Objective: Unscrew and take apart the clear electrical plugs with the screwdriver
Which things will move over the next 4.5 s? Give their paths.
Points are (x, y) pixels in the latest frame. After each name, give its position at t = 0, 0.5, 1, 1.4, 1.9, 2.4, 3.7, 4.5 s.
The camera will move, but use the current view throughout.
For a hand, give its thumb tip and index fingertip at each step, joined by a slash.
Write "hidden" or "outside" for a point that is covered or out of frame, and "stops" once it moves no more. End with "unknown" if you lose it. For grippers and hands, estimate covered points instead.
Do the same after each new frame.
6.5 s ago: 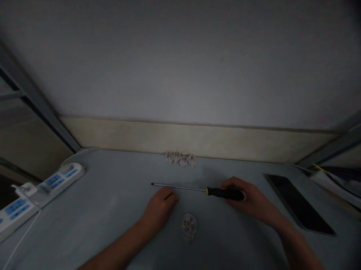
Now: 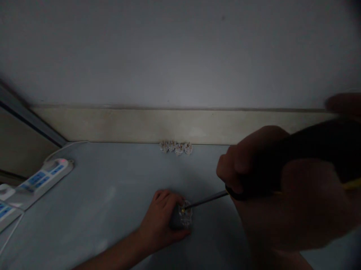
black and yellow screwdriver: (231, 191) (219, 189) (229, 198) (243, 227) (233, 198) (225, 180) (220, 175) (224, 180)
left hand: (183, 228)/(184, 206) (180, 231)/(182, 208) (181, 238)/(181, 211) (181, 239)/(181, 212) (181, 239)/(181, 209) (179, 234)/(181, 206) (180, 233)/(182, 207) (183, 236)/(186, 204)
right hand: (282, 153)/(247, 167) (258, 151)/(305, 111) unknown

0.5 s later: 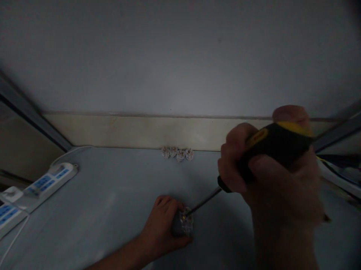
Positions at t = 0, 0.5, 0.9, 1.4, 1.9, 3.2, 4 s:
black and yellow screwdriver: (222, 187) (231, 194) (243, 215) (234, 193) (227, 179) (223, 175) (226, 179)
left hand: (184, 237)/(185, 212) (185, 244)/(184, 216) (185, 245)/(184, 217) (185, 245)/(185, 214) (183, 240)/(185, 211) (184, 240)/(185, 211) (186, 242)/(190, 209)
right hand: (251, 152)/(285, 123) (289, 150)/(274, 117) unknown

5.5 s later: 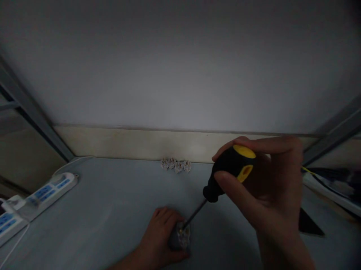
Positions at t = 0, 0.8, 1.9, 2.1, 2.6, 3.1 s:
black and yellow screwdriver: (209, 197) (272, 196) (205, 210) stops
clear electrical plug: (183, 235) (164, 205) (179, 190) (179, 190) (179, 190) (178, 193)
clear electrical plug: (165, 164) (165, 164) (166, 164) (166, 164) (165, 176) (168, 188)
clear electrical plug: (171, 164) (171, 164) (172, 165) (172, 163) (174, 174) (178, 182)
clear electrical plug: (178, 167) (178, 167) (179, 168) (177, 168) (188, 181) (187, 194)
clear electrical plug: (187, 166) (187, 166) (187, 167) (183, 166) (194, 179) (195, 190)
left hand: (183, 258)/(185, 223) (163, 220)/(165, 197) (169, 170)/(170, 161) (171, 166)/(171, 159) (167, 182)/(175, 172) (168, 197)/(175, 181)
right hand: (217, 169)/(242, 149) (327, 189)/(328, 185) (189, 173)/(184, 162) (179, 171)/(176, 163) (192, 182)/(186, 177) (197, 197)/(184, 179)

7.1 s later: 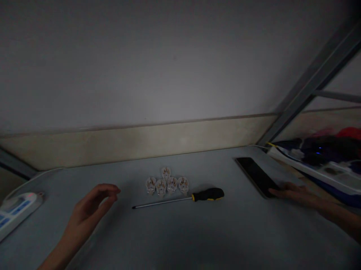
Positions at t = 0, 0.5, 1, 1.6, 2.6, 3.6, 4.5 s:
left hand: (113, 196)/(115, 192) (119, 191)/(119, 186) (128, 194)/(130, 188) (135, 205)/(141, 202) (136, 203)/(138, 207) (133, 205)/(137, 201) (134, 203)/(137, 199)

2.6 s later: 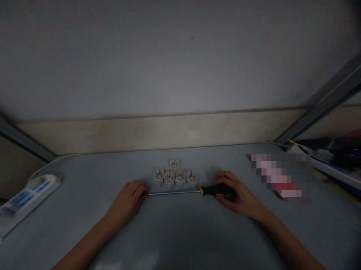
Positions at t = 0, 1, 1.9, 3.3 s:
left hand: (146, 192)/(147, 196) (142, 193)/(146, 190) stops

